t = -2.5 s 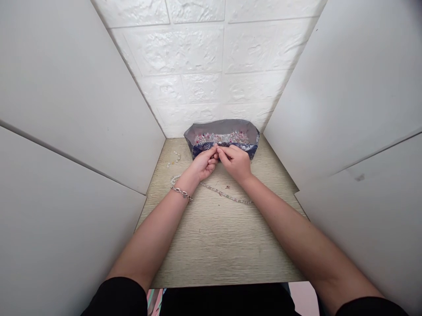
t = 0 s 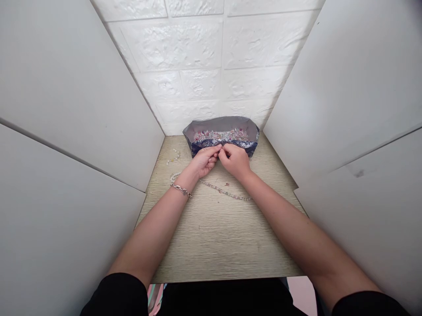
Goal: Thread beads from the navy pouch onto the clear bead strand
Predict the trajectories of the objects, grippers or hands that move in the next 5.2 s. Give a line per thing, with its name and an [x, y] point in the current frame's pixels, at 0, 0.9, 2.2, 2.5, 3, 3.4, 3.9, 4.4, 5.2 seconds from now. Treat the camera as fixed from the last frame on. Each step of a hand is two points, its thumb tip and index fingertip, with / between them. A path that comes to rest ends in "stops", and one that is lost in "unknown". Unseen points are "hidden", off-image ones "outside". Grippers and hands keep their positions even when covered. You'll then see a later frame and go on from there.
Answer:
left hand: [222, 146]/[219, 151] [220, 146]/[219, 149] [214, 148]/[218, 145] [214, 143]/[217, 145] [213, 142]/[212, 150] [216, 140]/[215, 151] [219, 141]/[215, 154] stops
right hand: [222, 151]/[226, 157] [221, 151]/[222, 152] [222, 148]/[220, 150] [222, 150]/[222, 154] stops

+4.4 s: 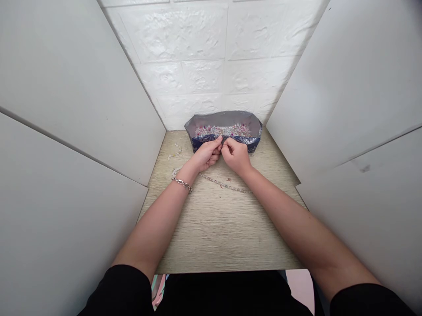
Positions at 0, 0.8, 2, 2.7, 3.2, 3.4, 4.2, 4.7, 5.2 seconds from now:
left hand: [223, 136]/[218, 149] [222, 136]/[217, 149] [219, 144]/[222, 141] [217, 135]/[220, 144] [219, 138]/[220, 145] [219, 137]/[222, 144] [219, 136]/[216, 146] [220, 138]/[222, 144] [220, 137]/[225, 143]
right hand: [224, 147]/[225, 151] [222, 146]/[224, 151] [225, 145]/[225, 148] [225, 145]/[225, 148] [224, 146]/[224, 149] [224, 147]/[225, 150] [221, 144]/[216, 143] [225, 142]/[223, 144] [225, 143]/[226, 147]

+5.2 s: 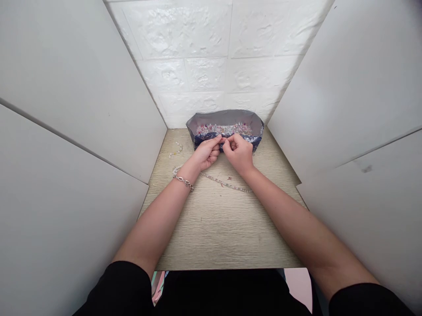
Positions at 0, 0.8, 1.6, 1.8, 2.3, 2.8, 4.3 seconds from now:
left hand: [221, 136]/[226, 141] [224, 137]/[222, 144] [222, 138]/[219, 143] [221, 137]/[219, 143] [216, 142]/[221, 141] [217, 133]/[218, 145] [222, 140]/[222, 142]

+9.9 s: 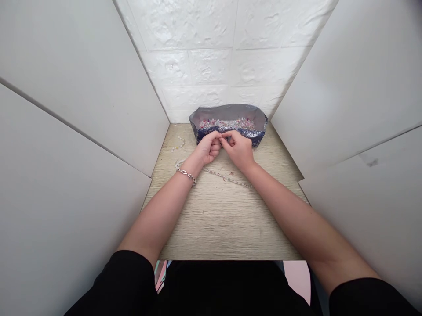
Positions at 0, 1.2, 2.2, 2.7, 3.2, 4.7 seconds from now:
left hand: [222, 136]/[215, 139] [216, 139]/[217, 133] [221, 134]/[225, 134] [220, 133]/[223, 130] [217, 125]/[219, 136] [225, 130]/[229, 136]
right hand: [222, 139]/[222, 137] [231, 132]/[231, 136] [230, 133]/[231, 137] [229, 137]/[230, 141] stops

